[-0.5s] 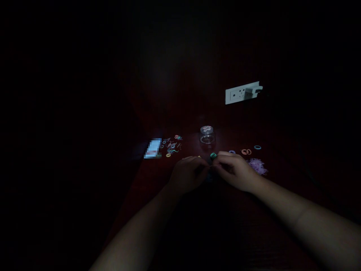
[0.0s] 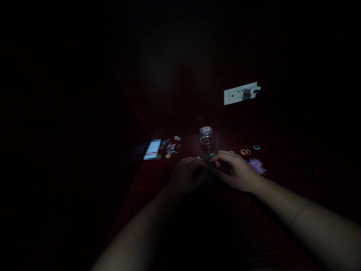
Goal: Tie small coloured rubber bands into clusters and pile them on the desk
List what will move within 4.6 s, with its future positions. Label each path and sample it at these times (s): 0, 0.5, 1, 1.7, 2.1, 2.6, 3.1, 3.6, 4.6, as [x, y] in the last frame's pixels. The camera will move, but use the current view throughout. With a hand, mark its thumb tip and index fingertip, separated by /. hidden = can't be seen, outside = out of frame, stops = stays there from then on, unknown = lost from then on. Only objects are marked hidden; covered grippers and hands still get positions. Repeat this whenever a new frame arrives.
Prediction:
small purple rubber band: [209, 167] [211, 168] [210, 167] [210, 166] [211, 166] [211, 165] [211, 166] [226, 162] [231, 163]
right hand: [214, 169]/[212, 167] [214, 167]/[216, 170] [214, 169]/[215, 169] [216, 168]/[216, 170] [217, 167]/[218, 169] [217, 166]/[218, 169] [217, 167]/[218, 168] [230, 162]/[231, 164] [236, 161]/[238, 163]

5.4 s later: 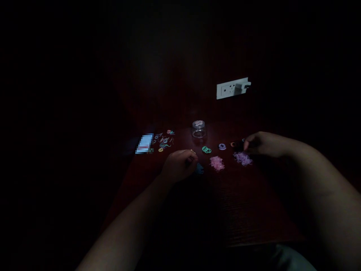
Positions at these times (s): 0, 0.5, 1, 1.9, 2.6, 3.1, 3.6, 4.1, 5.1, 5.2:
small yellow rubber band: hidden hidden hidden [163, 143] [203, 159] [204, 160] [205, 161] [205, 162] [204, 159] [204, 159]
left hand: [196, 160]/[196, 162] [186, 155]/[186, 155] [165, 152]/[164, 147] [163, 145]/[165, 142] [203, 160]/[201, 158] [203, 163]/[203, 160] [203, 161]/[205, 159] [201, 163]/[203, 163] [202, 162]/[205, 157] [201, 162]/[203, 158]
right hand: [245, 153]/[246, 154] [247, 154]/[245, 153] [234, 143]/[233, 144] [229, 142]/[227, 145] [206, 162]/[207, 163] stops

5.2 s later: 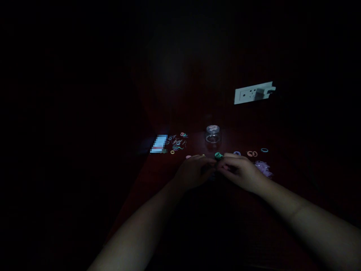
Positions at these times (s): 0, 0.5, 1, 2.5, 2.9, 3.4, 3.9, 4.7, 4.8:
small yellow rubber band: [217, 166] [215, 167] [214, 165] [182, 171] [187, 172] hidden hidden hidden hidden
left hand: [213, 169]/[216, 165] [211, 169]/[211, 169] [210, 168]/[210, 169] [177, 174]/[178, 174] [183, 173]/[184, 174] [179, 170]/[181, 169] [177, 156]/[174, 152] [176, 147]/[176, 148] [176, 146]/[176, 148]
right hand: [219, 168]/[219, 172] [220, 166]/[220, 169] [220, 166]/[221, 170] [229, 164]/[230, 168] stops

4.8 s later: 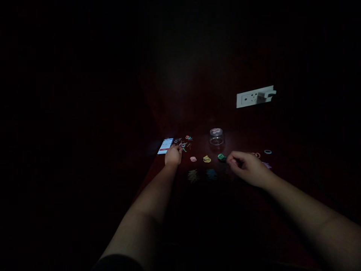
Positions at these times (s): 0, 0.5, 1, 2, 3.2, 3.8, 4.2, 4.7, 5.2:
small blue rubber band: hidden hidden hidden [182, 150] [220, 161] [219, 162] [220, 161] [221, 164] [221, 165]
left hand: [182, 148]/[182, 150] [181, 147]/[181, 148] [181, 148]/[181, 148] [183, 151]/[182, 148] [221, 161]/[216, 158] [220, 165]/[216, 159] [219, 163]/[217, 161] [220, 166]/[218, 163] [219, 164]/[219, 165]
right hand: [228, 163]/[232, 167] [229, 163]/[232, 167] [228, 163]/[231, 167] [228, 163]/[231, 167] [222, 162]/[219, 161] [223, 162]/[223, 163] [223, 164]/[222, 163] [223, 163]/[222, 165] [223, 165]/[224, 169]

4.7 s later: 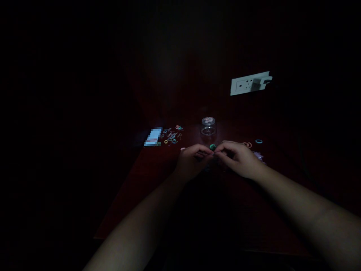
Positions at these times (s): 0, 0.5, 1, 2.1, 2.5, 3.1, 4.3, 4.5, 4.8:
left hand: [213, 156]/[211, 154] [212, 155]/[212, 156] [210, 156]/[210, 158] [207, 158]/[206, 159] [206, 159]/[205, 160] [209, 160]/[207, 161] [207, 160]/[206, 161] [206, 160]/[205, 160] [204, 161]/[205, 161]
right hand: [217, 154]/[215, 155] [217, 156]/[217, 160] [217, 156]/[218, 161] [217, 157]/[221, 162] [217, 157]/[221, 163] [216, 157]/[218, 160] [215, 158]/[213, 160] stops

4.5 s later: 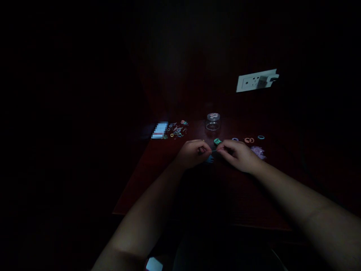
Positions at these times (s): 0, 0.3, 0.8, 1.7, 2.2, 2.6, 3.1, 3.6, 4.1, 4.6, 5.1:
small pale rubber band: hidden hidden hidden hidden hidden hidden hidden hidden [179, 139] [208, 144] [213, 146]
left hand: [210, 152]/[209, 153] [209, 153]/[209, 154] [207, 154]/[207, 155] [204, 153]/[204, 153] [205, 156]/[205, 155] [204, 156]/[205, 156] [205, 157]/[205, 156] [175, 141]/[176, 139] [180, 142]/[180, 140] [205, 144]/[204, 143] [210, 147]/[208, 147]
right hand: [219, 151]/[218, 154] [219, 152]/[218, 155] [217, 153]/[216, 155] [215, 153]/[214, 155] [216, 150]/[216, 152] [216, 150]/[216, 152] [216, 150]/[216, 152] [216, 150]/[217, 152] [216, 149]/[217, 152] [216, 148]/[212, 146] [215, 147]/[215, 149]

